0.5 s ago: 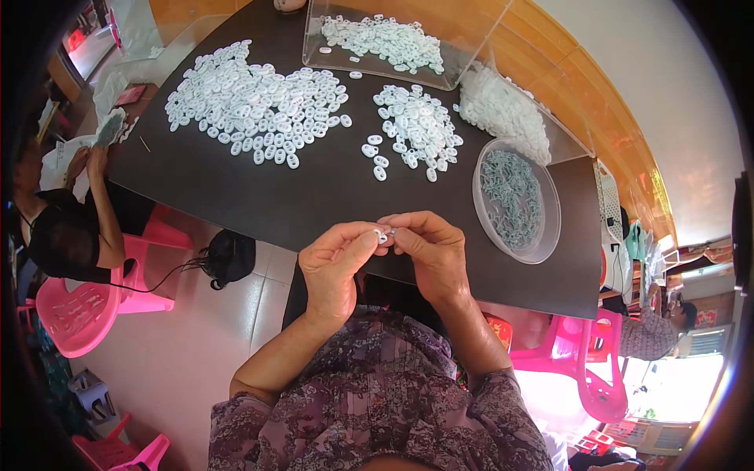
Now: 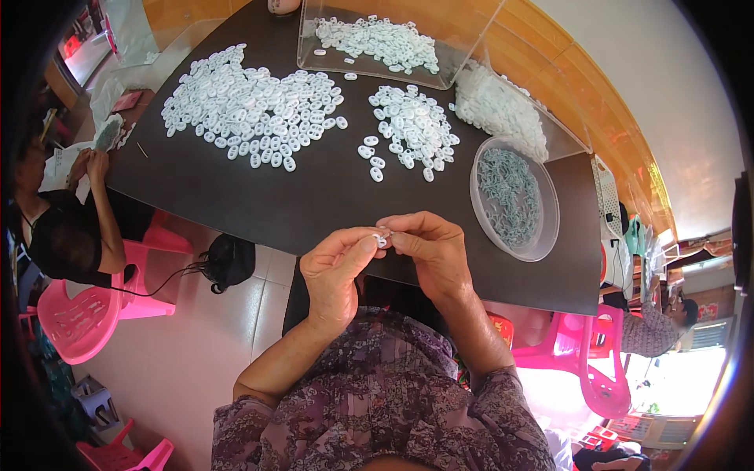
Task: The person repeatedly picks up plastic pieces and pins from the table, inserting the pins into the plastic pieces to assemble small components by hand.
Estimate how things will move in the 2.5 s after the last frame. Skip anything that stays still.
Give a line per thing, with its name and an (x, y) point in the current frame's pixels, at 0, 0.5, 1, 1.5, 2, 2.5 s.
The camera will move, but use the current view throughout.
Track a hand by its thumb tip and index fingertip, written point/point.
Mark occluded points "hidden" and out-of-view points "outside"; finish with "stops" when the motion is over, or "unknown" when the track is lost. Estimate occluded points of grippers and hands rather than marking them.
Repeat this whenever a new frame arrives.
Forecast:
left hand: (368, 240)/(376, 233) (366, 237)/(371, 231) (369, 237)/(373, 242) (366, 237)/(372, 241) (366, 237)/(373, 235) (366, 238)/(367, 214)
right hand: (397, 235)/(391, 224) (396, 232)/(396, 217) (397, 229)/(399, 211) (392, 234)/(395, 217) (389, 238)/(388, 222) (386, 239)/(383, 225)

